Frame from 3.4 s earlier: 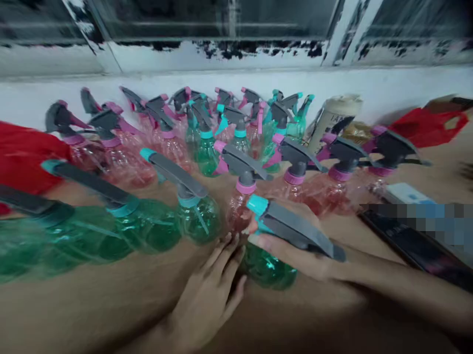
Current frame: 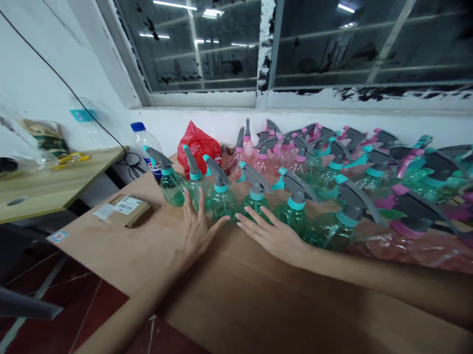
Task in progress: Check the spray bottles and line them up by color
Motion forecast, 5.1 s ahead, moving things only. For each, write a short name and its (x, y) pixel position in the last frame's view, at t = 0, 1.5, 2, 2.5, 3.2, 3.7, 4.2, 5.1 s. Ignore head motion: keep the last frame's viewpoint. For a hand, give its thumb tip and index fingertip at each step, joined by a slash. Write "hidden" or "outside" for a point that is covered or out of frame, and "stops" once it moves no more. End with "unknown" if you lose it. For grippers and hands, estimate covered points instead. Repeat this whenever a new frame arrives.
pale green spray bottle: (197, 185) (209, 173) (209, 173) (209, 173) (209, 173) (209, 173) (206, 177) (243, 247)
green spray bottle: (221, 198) (231, 181) stops
green spray bottle: (254, 203) (261, 187) stops
green spray bottle: (293, 212) (293, 194) stops
green spray bottle: (336, 226) (332, 204) stops
pink spray bottle: (390, 241) (401, 223) (374, 217) (367, 202) (372, 204) (370, 208) stops
pink spray bottle: (451, 258) (451, 258) (431, 234) (411, 212) (413, 219) stops
left hand: (228, 216)/(203, 187) (367, 279)/(423, 289) (381, 261)/(431, 269) (383, 249)/(421, 244) (359, 253)/(384, 253) (229, 209)/(230, 201) (211, 173)/(204, 165) (253, 251)/(234, 237)
right hand: (260, 234)/(237, 229) outside (467, 277)/outside (457, 253)/outside (442, 290)/outside (332, 306)/(320, 305) (221, 241)/(216, 218) (275, 276)/(264, 214)

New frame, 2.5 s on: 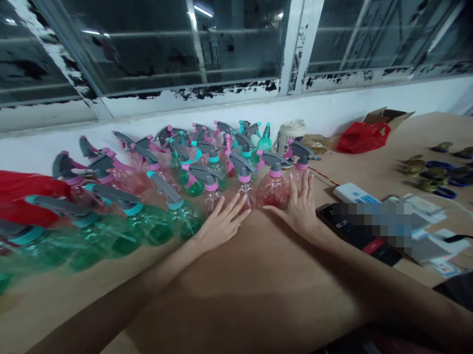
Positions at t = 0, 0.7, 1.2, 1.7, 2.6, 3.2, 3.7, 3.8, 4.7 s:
pale green spray bottle: (1, 258) (1, 258) (1, 258) (6, 262) outside (227, 248) (227, 237) (225, 237) (223, 238)
left hand: (238, 225)/(250, 211) (220, 241)/(234, 231) (26, 303)/(35, 285) (21, 250)/(1, 244) (56, 347)/(33, 342) (230, 270)/(219, 242) (214, 261)/(218, 248) (214, 260)/(219, 246) (210, 259)/(219, 242)
right hand: (268, 206)/(291, 175) (253, 243)/(257, 211) (173, 326)/(165, 334) outside/(23, 321) outside/(95, 272) (215, 233)/(212, 223) (225, 225)/(215, 217) (224, 225)/(214, 219) (213, 229)/(210, 229)

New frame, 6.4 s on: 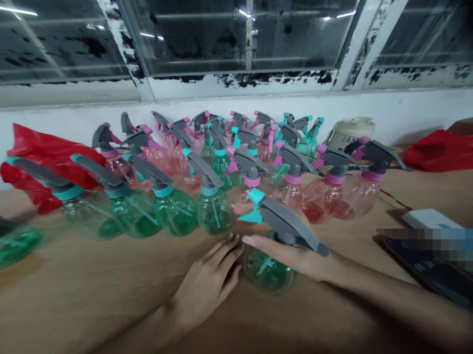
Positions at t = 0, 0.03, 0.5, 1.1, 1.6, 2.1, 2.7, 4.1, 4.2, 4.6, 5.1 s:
pale green spray bottle: (271, 253) (271, 253) (272, 253) (271, 250) (270, 250) (270, 250) (272, 250) (273, 250) (274, 250) (244, 282) (89, 325)
left hand: (235, 266)/(246, 250) (235, 266)/(246, 250) (236, 265)/(246, 247) (237, 266)/(247, 249) (236, 266)/(247, 250) (237, 265)/(248, 250) (238, 265)/(247, 250) (237, 267)/(247, 248) (239, 270)/(246, 246) (248, 332)/(233, 261) outside/(52, 339)
right hand: (246, 244)/(236, 212) (246, 244)/(236, 211) (249, 239)/(239, 218) (244, 239)/(238, 211) (249, 238)/(235, 210) (252, 233)/(242, 224) (251, 236)/(238, 209) (246, 244)/(239, 210) (247, 243)/(239, 209) (197, 301)/(206, 259) unknown

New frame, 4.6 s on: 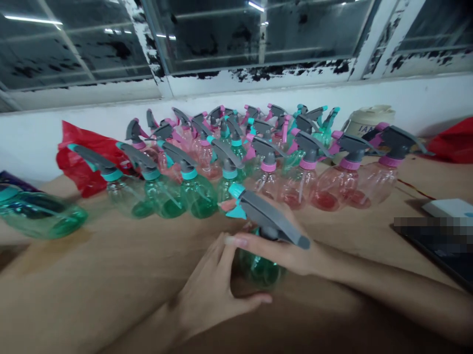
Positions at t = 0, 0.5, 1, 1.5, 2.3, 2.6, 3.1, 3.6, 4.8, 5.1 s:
pale green spray bottle: (262, 251) (143, 273) (101, 224) (108, 207) (93, 208) stops
green spray bottle: (124, 189) (124, 189) (118, 202) (121, 210) (128, 224) (157, 246) (248, 231) (298, 240) (287, 231) (288, 232)
left hand: (265, 293)/(252, 233) (129, 312)/(117, 277) (69, 238)/(52, 228) (85, 217)/(73, 206) (65, 234)/(54, 217) (148, 306)/(133, 245) (265, 263)/(242, 213) (321, 280)/(295, 217) (258, 240)/(266, 228) (258, 241)/(265, 227)
right hand: (230, 247)/(232, 222) outside/(50, 269) (58, 179)/(81, 167) unknown

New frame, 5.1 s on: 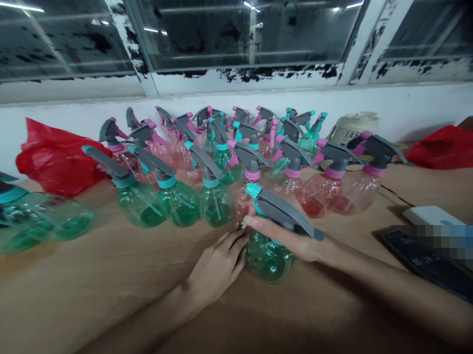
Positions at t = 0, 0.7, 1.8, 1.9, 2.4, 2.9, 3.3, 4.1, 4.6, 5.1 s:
green spray bottle: (271, 246) (268, 246) (271, 252) stops
left hand: (242, 253)/(250, 238) (241, 252)/(252, 238) (240, 251)/(248, 241) (241, 252)/(249, 240) (240, 253)/(248, 241) (241, 251)/(250, 243) (241, 253)/(249, 240) (240, 251)/(246, 248) (240, 252)/(249, 240) (242, 250)/(249, 239)
right hand: (247, 224)/(250, 225) (247, 241)/(230, 196) (247, 242)/(239, 223) (248, 242)/(241, 225) (246, 239)/(247, 233) (249, 241)/(243, 231) (248, 242)/(242, 234) (248, 238)/(251, 239) (246, 242)/(236, 224) (246, 242)/(238, 222)

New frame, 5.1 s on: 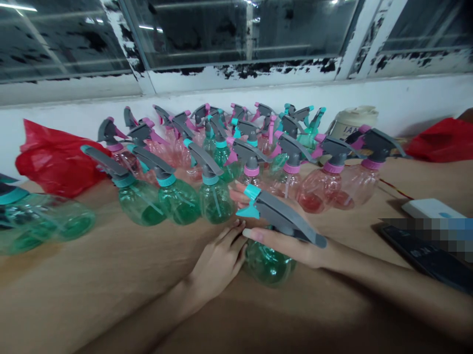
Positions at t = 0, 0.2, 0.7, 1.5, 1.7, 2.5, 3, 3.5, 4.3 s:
green spray bottle: (272, 248) (271, 248) (272, 247) (207, 293) (121, 316) (83, 226) (86, 215) (86, 208) (86, 208)
green spray bottle: (136, 197) (136, 197) (136, 197) (136, 197) (136, 197) (134, 204) (146, 200) (133, 223) (255, 249)
left hand: (242, 246)/(249, 235) (242, 247)/(249, 238) (241, 246)/(250, 235) (199, 307)/(204, 265) (154, 337)/(126, 284) (90, 231)/(72, 217) (91, 218)/(72, 202) (87, 283)/(58, 249) (274, 282)/(256, 235)
right hand: (245, 237)/(237, 218) (246, 235)/(242, 222) (247, 237)/(245, 220) (164, 289)/(174, 261) outside/(44, 309) (61, 183)/(88, 165) (97, 173)/(123, 168) (68, 195)/(107, 197) (283, 303)/(257, 239)

